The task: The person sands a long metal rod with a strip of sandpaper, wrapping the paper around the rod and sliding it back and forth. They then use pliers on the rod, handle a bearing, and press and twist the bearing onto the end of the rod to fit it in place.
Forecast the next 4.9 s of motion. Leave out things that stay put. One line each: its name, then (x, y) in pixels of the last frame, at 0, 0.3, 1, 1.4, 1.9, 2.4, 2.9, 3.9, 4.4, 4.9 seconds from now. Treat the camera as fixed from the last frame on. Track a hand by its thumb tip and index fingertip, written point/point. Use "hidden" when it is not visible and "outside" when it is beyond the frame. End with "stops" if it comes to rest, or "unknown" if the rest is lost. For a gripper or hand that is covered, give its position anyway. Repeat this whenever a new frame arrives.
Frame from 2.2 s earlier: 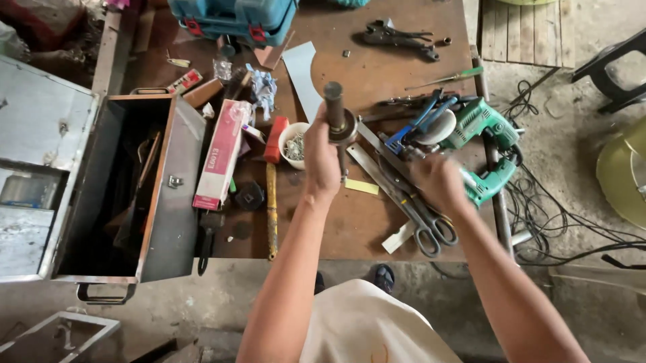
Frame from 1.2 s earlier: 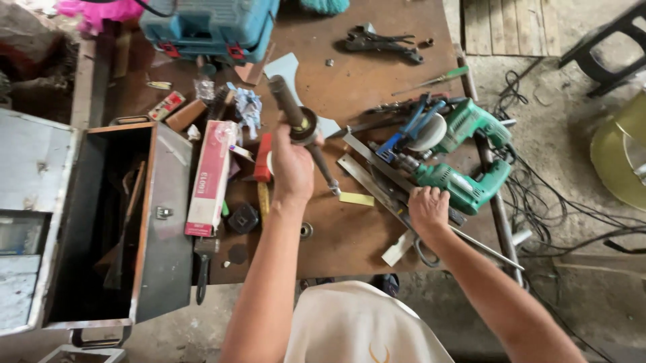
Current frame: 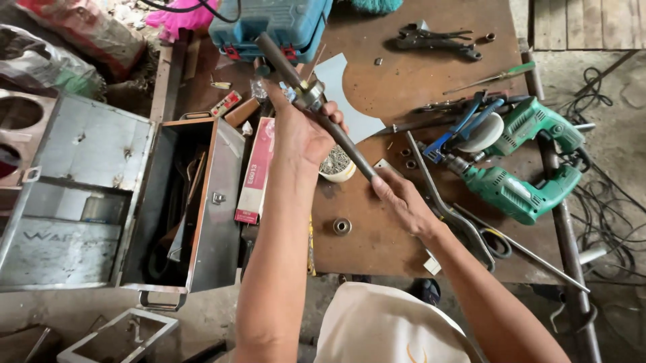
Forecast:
long metal shaft: (345, 144) (342, 153) (359, 163) (361, 162) (376, 169) (382, 162) (351, 147) (446, 195) (452, 277) (449, 291)
flat metal file: (434, 192) (434, 192) (433, 188) (440, 179) (434, 209) (457, 208) (440, 183) hidden hidden hidden
small round metal bearing: (342, 226) (342, 226) (342, 226) (342, 226) (342, 226) (342, 226) (342, 226) (342, 226) (336, 219) (337, 195)
left hand: (262, 78)/(315, 86) (269, 90)/(320, 99) (336, 136)/(363, 137) (337, 140)/(360, 143) (353, 146)/(374, 142) (359, 147)/(376, 137) (370, 152)/(366, 156) (341, 224)/(337, 211) (344, 226)/(334, 208) (322, 192)/(338, 188)
right hand: (377, 179)/(372, 180) (369, 185)/(368, 203) (439, 206)/(446, 206) (447, 220)/(453, 183) (451, 268)/(457, 215) (473, 251)/(477, 208) (439, 196)/(444, 175) (447, 202)/(443, 213) (447, 286)/(453, 287) (448, 300)/(457, 292)

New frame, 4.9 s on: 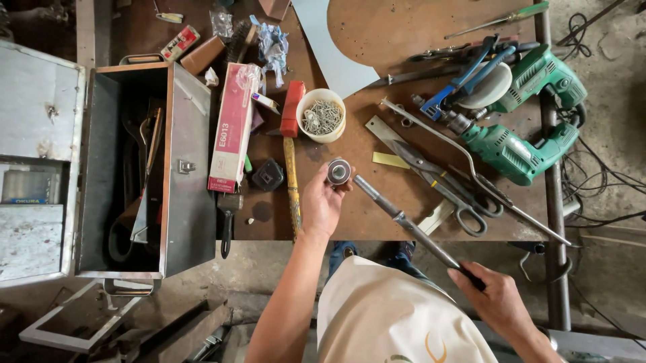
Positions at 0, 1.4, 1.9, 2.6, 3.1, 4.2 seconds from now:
long metal shaft: (454, 265) (472, 266) (471, 272) (469, 274) stops
small round metal bearing: (339, 171) (350, 178) (355, 179) (356, 179) (359, 180) (364, 171)
left hand: (322, 168)/(339, 162) (359, 157)/(376, 178) (364, 159)/(377, 184) (364, 159)/(370, 185) (364, 163)/(370, 187) (364, 154)/(373, 178)
right hand: (455, 276)/(461, 265) (475, 282)/(483, 264) (472, 288)/(481, 269) (466, 286)/(473, 272) (467, 289)/(474, 274) (462, 288)/(468, 286)

